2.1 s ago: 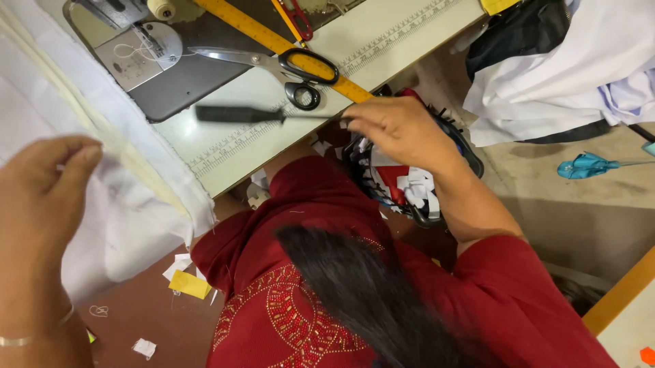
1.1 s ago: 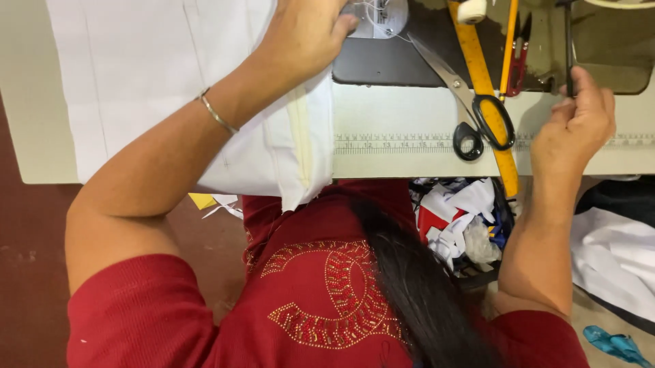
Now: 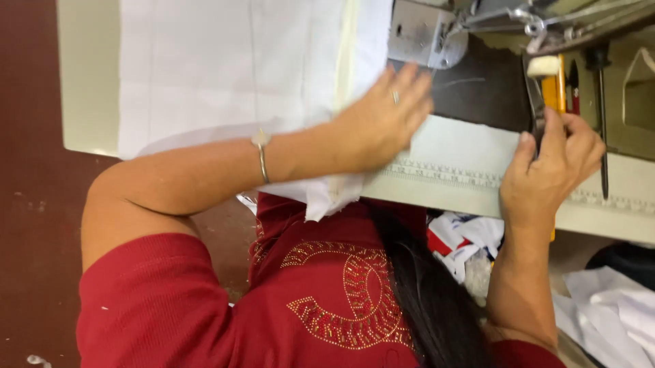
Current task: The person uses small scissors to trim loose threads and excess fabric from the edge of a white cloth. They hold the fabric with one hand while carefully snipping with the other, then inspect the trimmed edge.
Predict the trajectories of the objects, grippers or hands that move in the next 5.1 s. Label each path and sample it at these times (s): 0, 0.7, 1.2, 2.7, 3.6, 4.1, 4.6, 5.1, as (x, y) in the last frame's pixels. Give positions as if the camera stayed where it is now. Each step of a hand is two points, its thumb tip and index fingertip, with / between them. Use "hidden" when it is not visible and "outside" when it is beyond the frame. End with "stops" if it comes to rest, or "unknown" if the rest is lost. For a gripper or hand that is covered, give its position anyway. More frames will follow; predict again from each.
white cloth with zipper: (256, 77) (253, 109) (252, 138) (260, 161) (259, 204) (267, 113) (290, 129) (304, 135)
large black-handled scissors: (538, 118) (539, 138) stops
yellow ruler: (554, 107) (549, 155) stops
left hand: (400, 129)/(426, 109) (310, 206)/(298, 195) (303, 203)/(295, 206) (290, 208)/(294, 210) outside/(212, 364) unknown
right hand: (526, 135)/(543, 111) outside/(407, 358) (371, 200)/(362, 192) (329, 209)/(323, 204) (353, 115)/(338, 103) (465, 125)/(459, 97) (489, 121)/(497, 85) (475, 117)/(484, 109)

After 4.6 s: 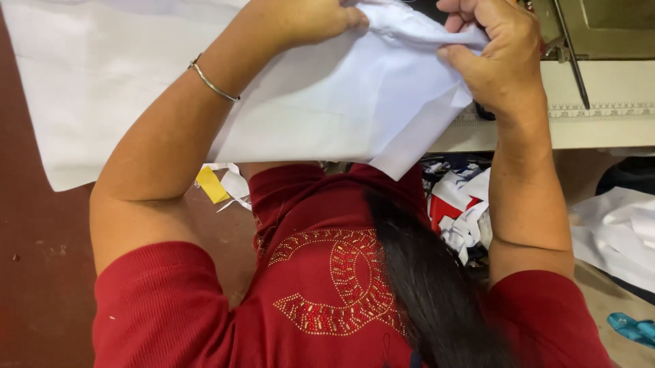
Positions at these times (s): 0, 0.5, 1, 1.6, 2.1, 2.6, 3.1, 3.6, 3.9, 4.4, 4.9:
white cloth with zipper: (256, 102) (268, 102) (285, 97) (212, 83) (206, 91) (204, 91) (204, 94) (206, 91) (204, 94) (219, 73) (213, 74)
small red thread snips: (533, 24) (533, 24) (533, 24) (541, 10) (434, 80) (414, 73) (411, 72) (443, 48) (470, 100) (480, 139) (433, 117)
left hand: (365, 22)/(349, 24) (391, 68)/(393, 48) (403, 42)/(395, 43) (391, 39)/(384, 44) (394, 42)/(378, 45) (388, 48)/(380, 51) (389, 49)/(382, 54) (397, 72)/(397, 74) (384, 109)/(375, 96) (400, 65)/(387, 82) (390, 106)/(379, 119)
right hand: (446, 50)/(444, 9) (429, 47)/(436, 37) (570, 31)/(565, 27) (538, 22)/(538, 19) (430, 92)/(438, 73) (416, 88)/(424, 71) (416, 85)/(420, 71) (419, 74)/(428, 52) (436, 101)/(449, 93) (465, 152)/(455, 121) (430, 136)/(431, 111)

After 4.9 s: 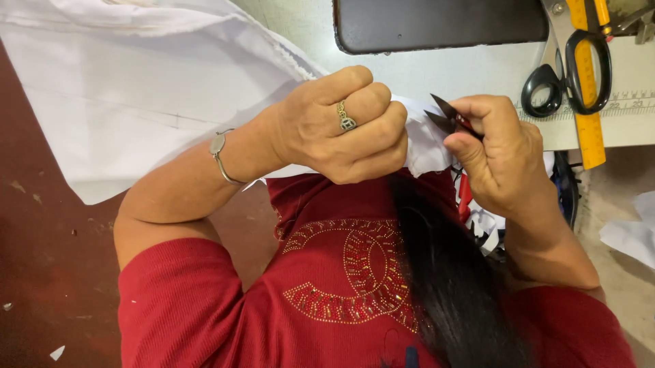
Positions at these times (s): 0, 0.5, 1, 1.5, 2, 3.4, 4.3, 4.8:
white cloth with zipper: (189, 97) (187, 95) (188, 96) (194, 77) (182, 83) (220, 78) (198, 99) (184, 98)
small red thread snips: (455, 121) (442, 130) (456, 113) (533, 103) outside hidden outside (412, 105)
left hand: (398, 123)/(387, 132) (395, 116)/(385, 126) (401, 109)/(388, 121) (420, 15)/(380, 27) (390, 48)/(378, 43) (419, 19)/(375, 30) (413, 42)/(409, 35) (376, 35)/(400, 25)
right hand: (452, 140)/(456, 105) (441, 150)/(446, 111) (458, 126)/(459, 99) (491, 83)/(500, 60) (550, 6)/(547, 11) outside outside (400, 106)/(388, 98)

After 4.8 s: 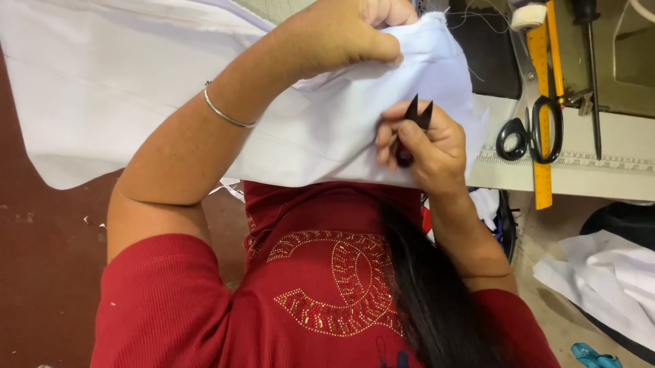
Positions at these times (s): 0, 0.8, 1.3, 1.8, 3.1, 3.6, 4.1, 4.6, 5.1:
white cloth with zipper: (194, 82) (194, 86) (202, 85) (208, 89) (208, 87) (208, 86) (209, 84) (214, 82) (212, 87)
small red thread snips: (412, 128) (416, 126) (444, 130) (451, 109) (442, 128) (429, 139) (446, 130) (446, 128) (457, 109)
left hand: (393, 60)/(414, 56) (406, 58)/(421, 51) (395, 62)/(431, 43) (395, 80)/(459, 47) (408, 93)/(404, 84) (408, 48)/(398, 48) (406, 45)/(396, 47) (405, 44)/(397, 46) (394, 99)/(376, 78)
right hand: (402, 127)/(389, 119) (399, 123)/(392, 113) (416, 120)/(422, 102) (426, 86)/(427, 81) (428, 89)/(424, 102) (421, 93)/(417, 112) (445, 99)/(429, 87) (449, 99)/(429, 89) (435, 78)/(435, 68)

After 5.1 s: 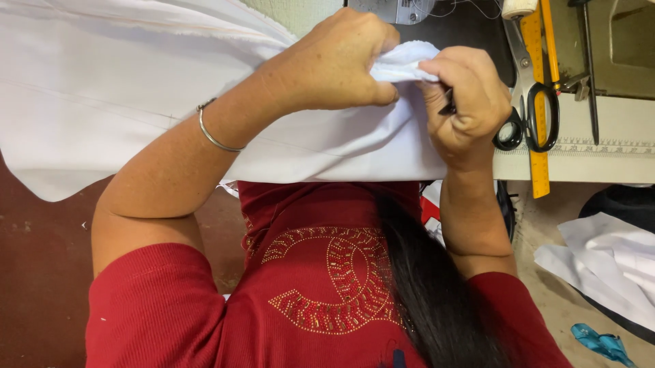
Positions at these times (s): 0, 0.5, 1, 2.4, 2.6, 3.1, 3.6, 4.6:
small red thread snips: (449, 103) (475, 78) (403, 126) (403, 120) stops
left hand: (384, 95)/(364, 74) (394, 95)/(375, 77) (399, 71)/(378, 71) (388, 78)/(385, 97) stops
right hand: (425, 72)/(424, 62) (448, 47)/(452, 35) (400, 121)/(372, 110) (397, 106)/(382, 94) stops

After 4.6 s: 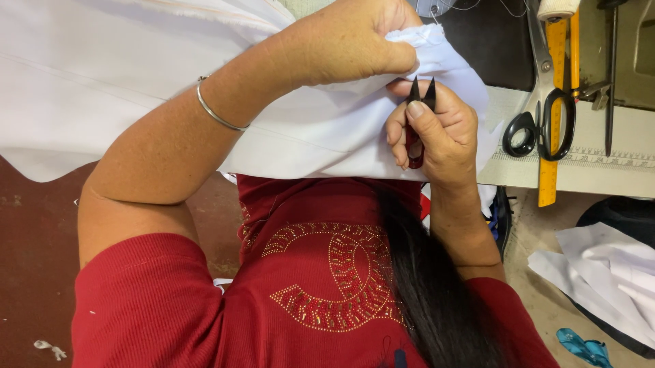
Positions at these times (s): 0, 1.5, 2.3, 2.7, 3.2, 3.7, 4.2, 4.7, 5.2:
small red thread snips: (419, 119) (418, 118) (422, 122) stops
left hand: (403, 73)/(404, 95) (405, 76)/(403, 96) (408, 78)/(389, 72) (410, 76)/(390, 72) (411, 78)/(390, 74) (409, 79)/(389, 71) (411, 62)/(408, 57) (411, 69)/(393, 71) (412, 69)/(396, 80)
right hand: (413, 104)/(397, 86) (411, 103)/(397, 99) (423, 101)/(404, 112) (421, 97)/(406, 114) (425, 103)/(405, 113) (421, 99)/(410, 119) (447, 111)/(406, 113) (442, 105)/(401, 109) (441, 103)/(401, 109)

